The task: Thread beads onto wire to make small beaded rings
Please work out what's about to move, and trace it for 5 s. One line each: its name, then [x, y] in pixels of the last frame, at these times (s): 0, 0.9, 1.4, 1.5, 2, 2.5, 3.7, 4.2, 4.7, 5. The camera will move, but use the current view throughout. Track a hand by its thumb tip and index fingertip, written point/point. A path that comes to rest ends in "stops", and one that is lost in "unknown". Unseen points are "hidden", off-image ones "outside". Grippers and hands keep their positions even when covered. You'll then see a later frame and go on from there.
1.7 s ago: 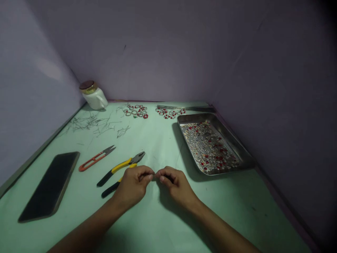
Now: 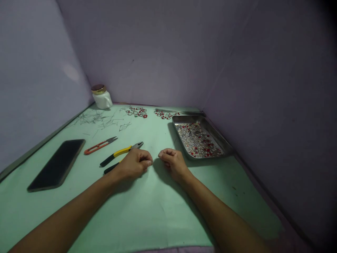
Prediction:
yellow and black pliers: [124, 152] [124, 152] [124, 152] [124, 152] [124, 152] [131, 152] [150, 160] [150, 160] [130, 152] [136, 149]
thin metal wire: [156, 159] [150, 162] [150, 162] [152, 163] [153, 163] [163, 147] [169, 142] [171, 144] [157, 157] [152, 165]
left hand: [150, 164]/[150, 168] [149, 162]/[150, 164] [148, 158]/[149, 160] [149, 160]/[149, 162] [152, 162]/[153, 154] [123, 160]/[129, 155] [142, 180]/[157, 165] [138, 180]/[154, 168] [131, 157]/[131, 155] [151, 163]/[151, 164]
right hand: [159, 155]/[160, 157] [150, 163]/[152, 165] [151, 163]/[156, 168] [152, 165]/[155, 169] [153, 162]/[156, 164] [167, 145]/[168, 148] [175, 140]/[175, 143] [173, 142]/[175, 140] [159, 156]/[159, 151] [150, 165]/[154, 154]

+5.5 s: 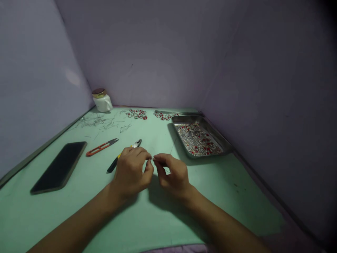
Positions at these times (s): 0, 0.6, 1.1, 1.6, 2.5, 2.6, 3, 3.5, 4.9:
thin metal wire: [153, 159] [149, 156] [147, 159] [147, 161] [153, 163] [154, 151] [155, 151] [157, 150] [151, 157]
left hand: [149, 161]/[152, 161] [142, 155]/[142, 159] [135, 152]/[137, 155] [134, 152]/[137, 154] [137, 164]/[137, 170] [137, 156]/[140, 158] [154, 158]/[155, 163] [157, 161]/[156, 169] [149, 149]/[144, 157]
right hand: [158, 164]/[151, 159] [158, 155]/[153, 164] [157, 166]/[149, 173] [157, 170]/[152, 176] [165, 164]/[167, 168] [170, 150]/[167, 150] [153, 155]/[152, 157] [155, 154]/[153, 157] [151, 164]/[148, 172]

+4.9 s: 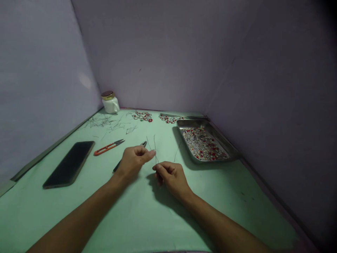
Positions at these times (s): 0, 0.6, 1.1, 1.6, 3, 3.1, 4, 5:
yellow and black pliers: [120, 162] [120, 162] [138, 156] [152, 162] [138, 148] [123, 138] [140, 153] [152, 166]
thin metal wire: [156, 159] [157, 161] [173, 145] [177, 141] [174, 150] [171, 151] [177, 150] [173, 153]
left hand: [155, 151]/[150, 158] [150, 149]/[149, 154] [133, 165]/[134, 162] [150, 182]/[161, 168] [136, 166]/[144, 155] [128, 152]/[131, 140] [136, 168]/[144, 158] [142, 182]/[149, 179]
right hand: [156, 166]/[154, 173] [157, 165]/[154, 171] [172, 150]/[169, 154] [178, 147]/[175, 152] [174, 153]/[173, 161] [172, 154]/[173, 162] [175, 153]/[174, 161] [173, 160]/[174, 168]

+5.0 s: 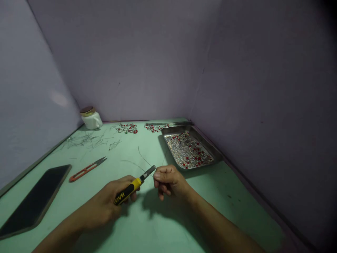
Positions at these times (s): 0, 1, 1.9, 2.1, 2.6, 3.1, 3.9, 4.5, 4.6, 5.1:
yellow and black pliers: [132, 187] [126, 181] [127, 183] [114, 173] [125, 182] [127, 179] [125, 181] [104, 167] [117, 175] [129, 191]
left hand: [121, 209]/[128, 204] [118, 201]/[125, 196] [117, 205]/[130, 195] [108, 196]/[121, 184] [113, 206]/[126, 198] [116, 198]/[127, 187] [114, 204]/[132, 190] [105, 180]/[111, 172] [112, 190]/[123, 182] [116, 212]/[136, 202]

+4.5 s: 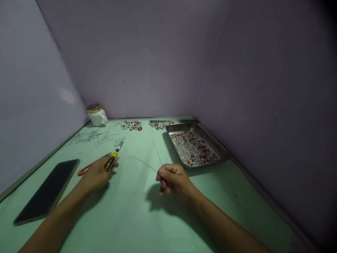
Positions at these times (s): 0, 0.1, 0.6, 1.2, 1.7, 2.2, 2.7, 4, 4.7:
yellow and black pliers: [111, 162] [123, 170] [135, 186] [133, 179] [140, 189] [137, 186] [133, 182] [131, 177] [128, 175]
thin metal wire: [157, 168] [158, 168] [159, 170] [163, 164] [158, 169] [158, 170] [159, 169] [158, 170] [157, 172]
left hand: [112, 174]/[117, 167] [119, 184]/[129, 177] [123, 205]/[142, 197] [119, 199]/[139, 183] [137, 201]/[144, 200] unknown
right hand: [159, 171]/[158, 181] [159, 171]/[158, 180] [159, 177]/[164, 187] [167, 170]/[173, 180] [165, 179]/[170, 186] [164, 178]/[171, 184] [161, 176]/[171, 183] [160, 177]/[170, 185] [159, 178]/[170, 187]

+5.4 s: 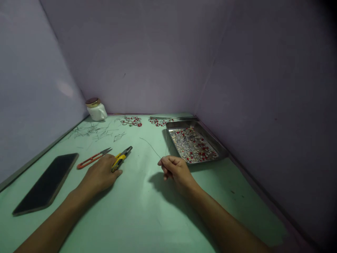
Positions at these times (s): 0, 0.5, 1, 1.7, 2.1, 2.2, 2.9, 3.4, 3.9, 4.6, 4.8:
yellow and black pliers: [117, 162] [137, 175] [135, 174] [123, 164] [114, 160] [117, 163] [114, 166] stops
thin metal wire: [159, 156] [160, 156] [159, 160] [158, 162] [159, 159] [159, 158] [149, 167] [153, 169] [154, 167] [150, 165] [148, 165]
left hand: [120, 168]/[116, 168] [127, 195]/[140, 184] [128, 192]/[138, 185] [123, 181]/[130, 173] [116, 166]/[116, 163] [122, 167]/[119, 165] [154, 164]/[150, 173] [153, 168]/[154, 171] [155, 172]/[156, 174] [150, 168]/[150, 173] [149, 168]/[148, 172]
right hand: [161, 158]/[159, 166] [162, 157]/[159, 164] [162, 162]/[160, 171] [161, 164]/[159, 173] [161, 160]/[158, 166] [161, 160]/[157, 166] [151, 171]/[149, 177] [155, 165]/[156, 168] [158, 162]/[160, 164] [160, 160]/[161, 163] [162, 164]/[162, 161]

